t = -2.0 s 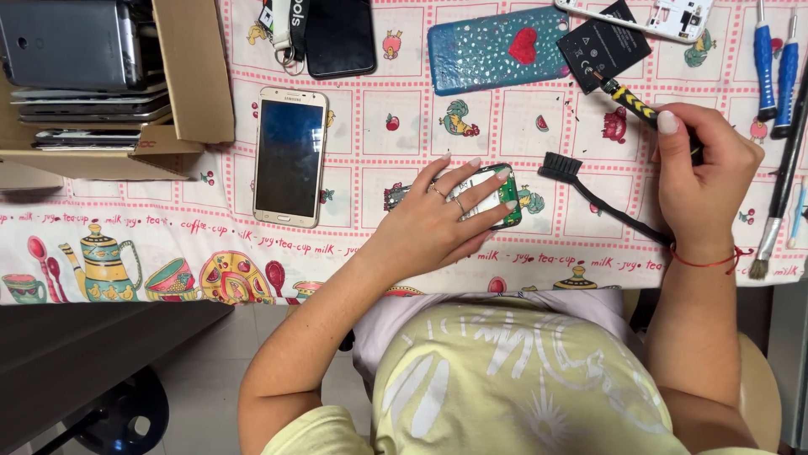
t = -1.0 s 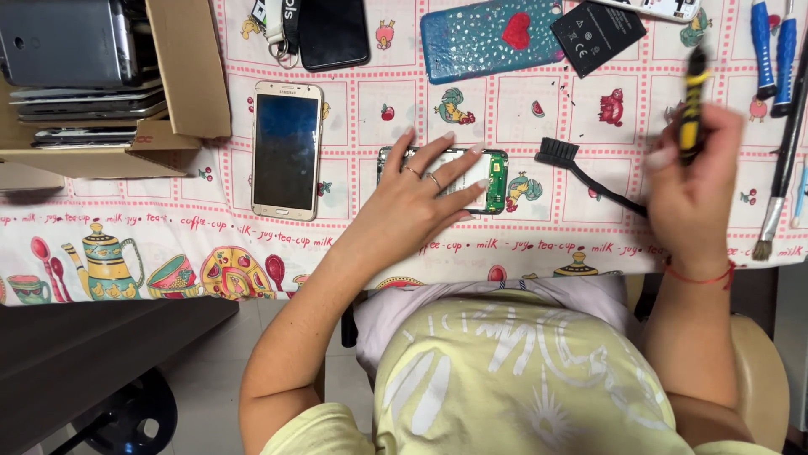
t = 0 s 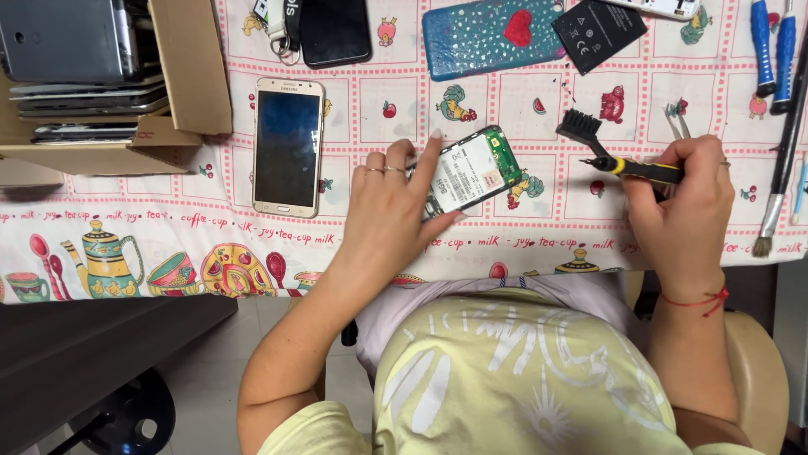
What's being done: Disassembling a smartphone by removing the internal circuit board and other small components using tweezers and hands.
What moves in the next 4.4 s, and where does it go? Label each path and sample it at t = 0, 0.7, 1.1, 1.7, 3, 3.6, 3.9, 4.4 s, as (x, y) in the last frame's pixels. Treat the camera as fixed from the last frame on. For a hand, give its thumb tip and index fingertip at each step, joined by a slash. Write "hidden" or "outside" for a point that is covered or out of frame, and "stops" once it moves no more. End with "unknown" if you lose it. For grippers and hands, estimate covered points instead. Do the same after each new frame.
opened smartphone with exposed circuit board: (461, 176) (471, 184) (472, 184) (470, 207) (456, 190) (458, 193) stops
yellow and black screwdriver: (641, 169) (777, 26) hidden hidden hidden hidden hidden hidden
metal tweezers: (679, 126) (679, 126) (679, 126) (676, 131) (544, 82) (504, 100) (498, 101) (491, 98)
black cleaning brush: (606, 154) (625, 170) stops
left hand: (460, 214)/(436, 138) (493, 221)/(445, 142) (493, 222)/(437, 163) (483, 196)/(442, 192) (466, 173)/(465, 156) (467, 180)/(470, 160) (469, 187)/(475, 162) (471, 188)/(475, 163)
right hand: (641, 170)/(670, 168) (766, 53)/(772, 81) outside/(755, 20) (665, 145)/(683, 140) (571, 117)/(584, 113) (558, 147)/(548, 131) (553, 154)/(566, 139) (553, 152)/(563, 137)

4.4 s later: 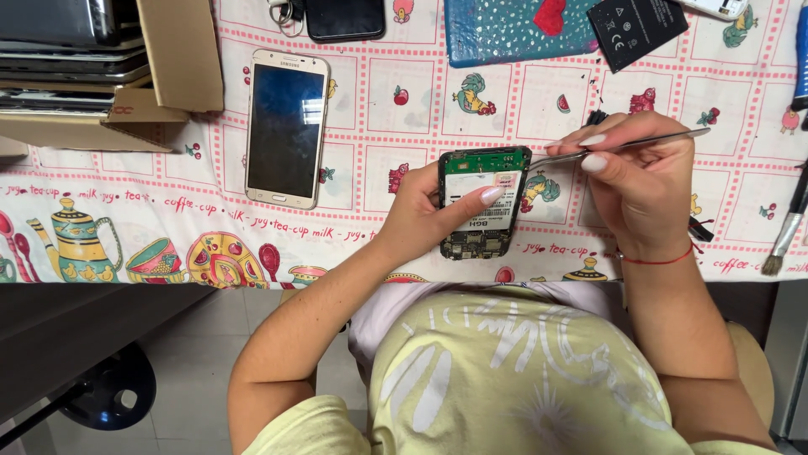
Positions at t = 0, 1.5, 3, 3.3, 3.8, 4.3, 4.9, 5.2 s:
opened smartphone with exposed circuit board: (481, 203) (481, 206) (480, 221) stops
metal tweezers: (621, 148) (617, 196) (625, 230) (633, 225) (626, 226) stops
left hand: (494, 194)/(499, 166) (507, 202)/(497, 179) (512, 224)/(515, 200) (512, 223)/(514, 201) (512, 225)/(510, 205) (514, 224)/(515, 206) stops
right hand: (588, 162)/(600, 146) (575, 187)/(597, 197) (584, 226)/(599, 234) (588, 215)/(609, 225) (583, 216)/(594, 230) (586, 226)/(589, 241) (565, 226)/(587, 238) (574, 225)/(586, 238)

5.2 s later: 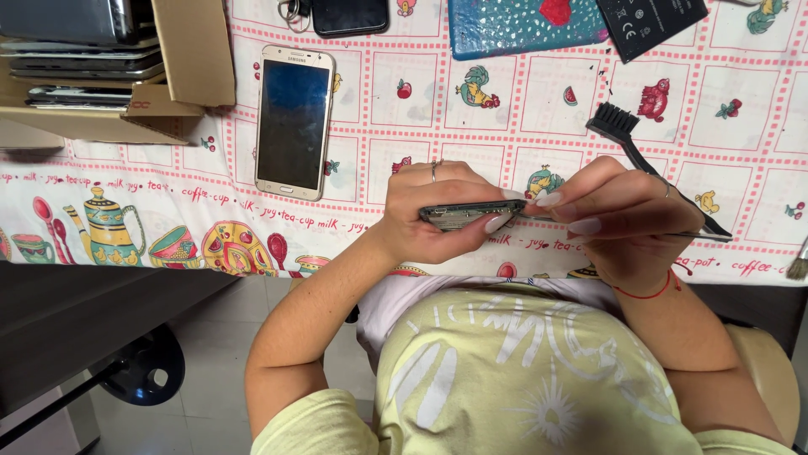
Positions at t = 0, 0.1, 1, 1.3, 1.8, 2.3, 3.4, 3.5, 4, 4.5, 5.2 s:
opened smartphone with exposed circuit board: (471, 215) (471, 213) (469, 212) (472, 213) (472, 213) (473, 216) (471, 211) (469, 204) (465, 182) (473, 184) (472, 181)
metal tweezers: (621, 229) (621, 229) (689, 194) (571, 216) (577, 218) (566, 226) (557, 214) (586, 202) (568, 168) (554, 153) (560, 152)
left hand: (500, 215)/(504, 198) (500, 215)/(503, 199) (497, 212)/(500, 196) (502, 215)/(508, 203) (501, 214)/(509, 204) (500, 216)/(507, 206) (499, 215)/(507, 203) (490, 197)/(498, 183) (445, 130)/(465, 124) (461, 128)/(478, 132) (455, 121)/(475, 134)
right hand: (563, 220)/(576, 234) (569, 219)/(576, 232) (658, 191)/(632, 198) (523, 211)/(527, 216) (528, 208)/(528, 214) (525, 211)/(525, 219) (526, 214)/(526, 220) (538, 201)/(538, 207) (536, 159)/(535, 135) (508, 171)/(512, 155) (510, 178)/(510, 157)

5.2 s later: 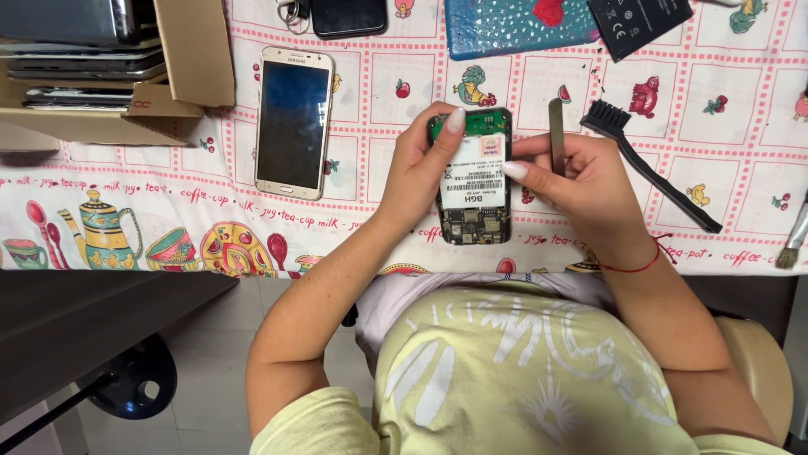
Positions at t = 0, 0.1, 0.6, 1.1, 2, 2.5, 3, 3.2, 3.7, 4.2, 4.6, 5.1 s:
opened smartphone with exposed circuit board: (472, 174) (468, 169) (458, 169) (458, 174) (462, 179) (464, 188) (468, 198) stops
metal tweezers: (557, 145) (555, 148) (545, 156) (537, 158) (532, 160) (542, 157) (556, 152) (549, 150) (545, 150) (539, 147) stops
left hand: (455, 114)/(474, 128) (444, 108)/(464, 120) (430, 102)/(451, 121) (435, 107)/(451, 128) (446, 117)/(460, 139) (455, 123)/(466, 148) (472, 134)/(478, 156) stops
right hand: (508, 171)/(508, 151) (509, 178)/(506, 154) (508, 202)/(498, 167) (504, 205)/(496, 175) (503, 183)/(500, 184) (507, 178)/(508, 185) (517, 168)/(516, 174) (515, 167)/(513, 171) (515, 169)/(514, 180) stops

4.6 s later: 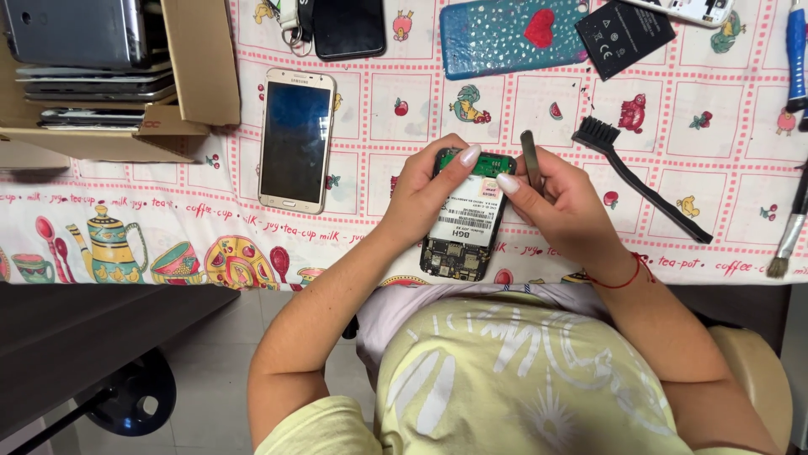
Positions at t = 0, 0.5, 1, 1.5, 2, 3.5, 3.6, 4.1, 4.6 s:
opened smartphone with exposed circuit board: (467, 214) (467, 214) (468, 214) (468, 213) (467, 213) (482, 201) stops
metal tweezers: (532, 164) (528, 162) (529, 162) (531, 164) (524, 170) (561, 148) (564, 147) (565, 144) (580, 138)
left hand: (470, 148)/(477, 170) (474, 151)/(478, 173) (475, 149)/(479, 171) (479, 152)/(475, 173) (475, 148)/(471, 170) (440, 124)/(487, 146) (432, 128)/(483, 144) (432, 127)/(488, 139) (458, 136)/(483, 139)
right hand: (511, 185)/(505, 189) (508, 182)/(505, 193) (509, 180)/(507, 193) (508, 182)/(510, 193) (506, 176)/(510, 193) (542, 152)/(532, 163) (542, 151)/(532, 162) (545, 148)/(535, 160) (554, 140)/(542, 149)

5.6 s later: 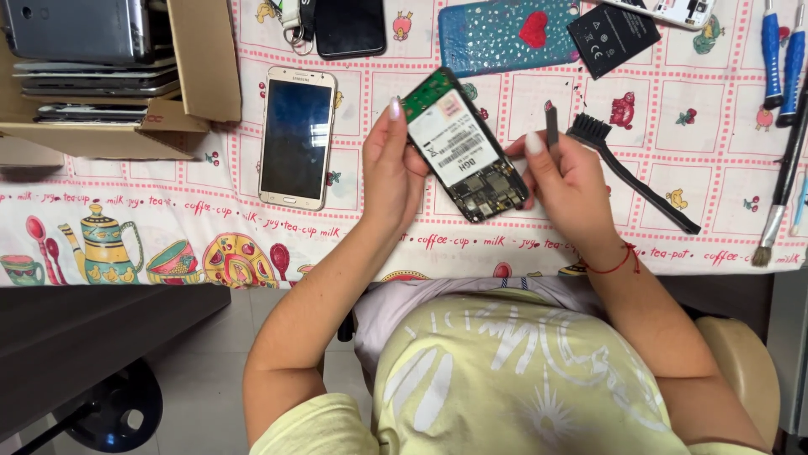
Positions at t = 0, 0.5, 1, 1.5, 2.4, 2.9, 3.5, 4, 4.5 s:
opened smartphone with exposed circuit board: (460, 144) (475, 137) (525, 145) (514, 122) (496, 102) (489, 104) stops
metal tweezers: (553, 136) (615, 111) (722, 66) (684, 55) (674, 55) (694, 91) (693, 97) stops
left hand: (414, 120)/(437, 110) (421, 154)/(428, 115) (565, 202)/(584, 88) (569, 174)/(565, 58) (562, 163)/(544, 156) (517, 136)/(557, 131) (554, 162)/(543, 169) (546, 158)/(567, 136) (540, 163)/(568, 147)
right hand: (533, 137)/(510, 152) (564, 158)/(555, 168) (678, 89)/(621, 133) (657, 88)/(612, 125) (650, 80)/(594, 96) (763, 62)/(692, 76) (700, 109)/(698, 82) (682, 108)/(705, 97) (673, 114)/(696, 100)

